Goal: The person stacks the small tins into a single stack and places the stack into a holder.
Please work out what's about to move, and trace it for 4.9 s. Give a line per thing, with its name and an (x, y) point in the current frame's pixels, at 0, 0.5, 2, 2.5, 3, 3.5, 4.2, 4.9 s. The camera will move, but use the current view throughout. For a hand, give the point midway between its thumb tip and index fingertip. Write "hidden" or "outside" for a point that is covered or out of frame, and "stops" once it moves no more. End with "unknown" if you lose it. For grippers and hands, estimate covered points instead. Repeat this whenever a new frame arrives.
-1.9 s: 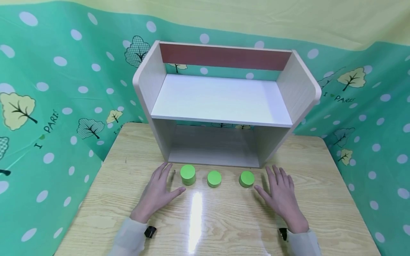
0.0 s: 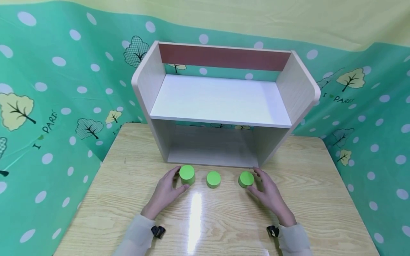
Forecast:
small green round tin: (246, 179) (246, 180) (246, 180) (245, 179) (243, 178) (239, 176) (233, 174) (229, 172)
right hand: (250, 179) (248, 179) (246, 179) (246, 178) (244, 177) (241, 174) (234, 173) (229, 170)

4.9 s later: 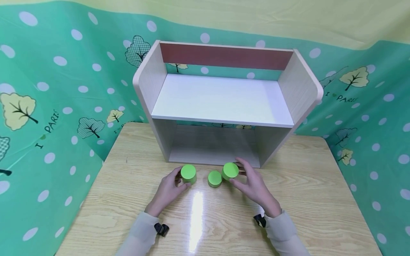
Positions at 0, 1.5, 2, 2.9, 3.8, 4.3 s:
small green round tin: (230, 171) (211, 166) (203, 164) (188, 168) stops
right hand: (231, 170) (210, 164) (201, 163) (186, 165) (185, 167) (196, 166)

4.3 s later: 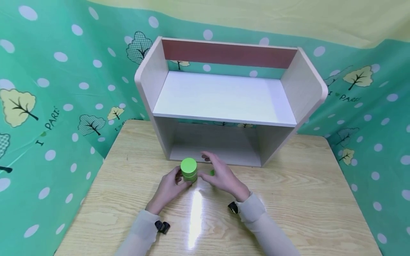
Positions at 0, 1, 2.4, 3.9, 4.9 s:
right hand: (198, 165) (212, 167) (213, 175) stops

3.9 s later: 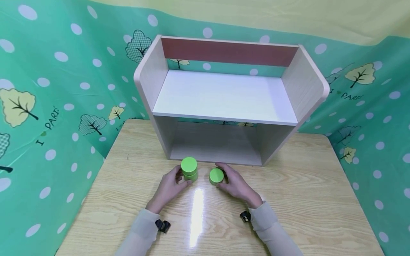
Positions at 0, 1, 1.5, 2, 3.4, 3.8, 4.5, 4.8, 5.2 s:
small green round tin: (217, 176) (217, 176) (217, 176) (217, 175) (217, 172) (216, 171) (216, 168) (214, 167) (211, 165)
right hand: (214, 175) (214, 175) (215, 175) (215, 174) (215, 171) (214, 170) (214, 167) (213, 165) (210, 163)

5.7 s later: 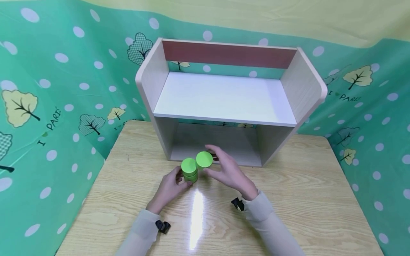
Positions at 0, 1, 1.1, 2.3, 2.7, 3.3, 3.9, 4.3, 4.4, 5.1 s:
small green round tin: (204, 161) (192, 160) (190, 161) stops
right hand: (202, 159) (189, 157) (187, 158) (185, 160) (185, 160) (188, 160) (195, 164) (196, 167) (196, 167) (191, 170)

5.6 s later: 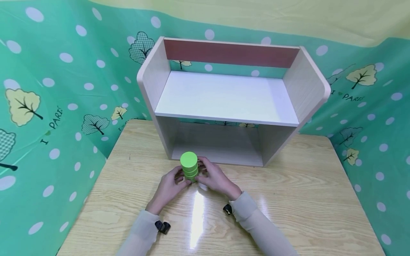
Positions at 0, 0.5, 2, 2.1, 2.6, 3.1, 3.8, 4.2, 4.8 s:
tall green round tin: (191, 178) (191, 178) (192, 178) (192, 178) (194, 178) (196, 177) (200, 177) (202, 177) (207, 177)
small green round tin: (190, 173) (190, 173) (191, 172) (192, 172) (193, 172) (195, 172) (200, 171) (202, 171) (207, 171)
small green round tin: (189, 161) (189, 161) (190, 161) (191, 161) (193, 161) (195, 160) (200, 160) (202, 160) (208, 160)
left hand: (186, 175) (185, 175) (186, 174) (186, 174) (188, 174) (189, 174) (194, 174) (196, 174) (201, 173)
right hand: (192, 169) (191, 170) (190, 171) (191, 172) (192, 173) (195, 173) (199, 172) (202, 172) (207, 173)

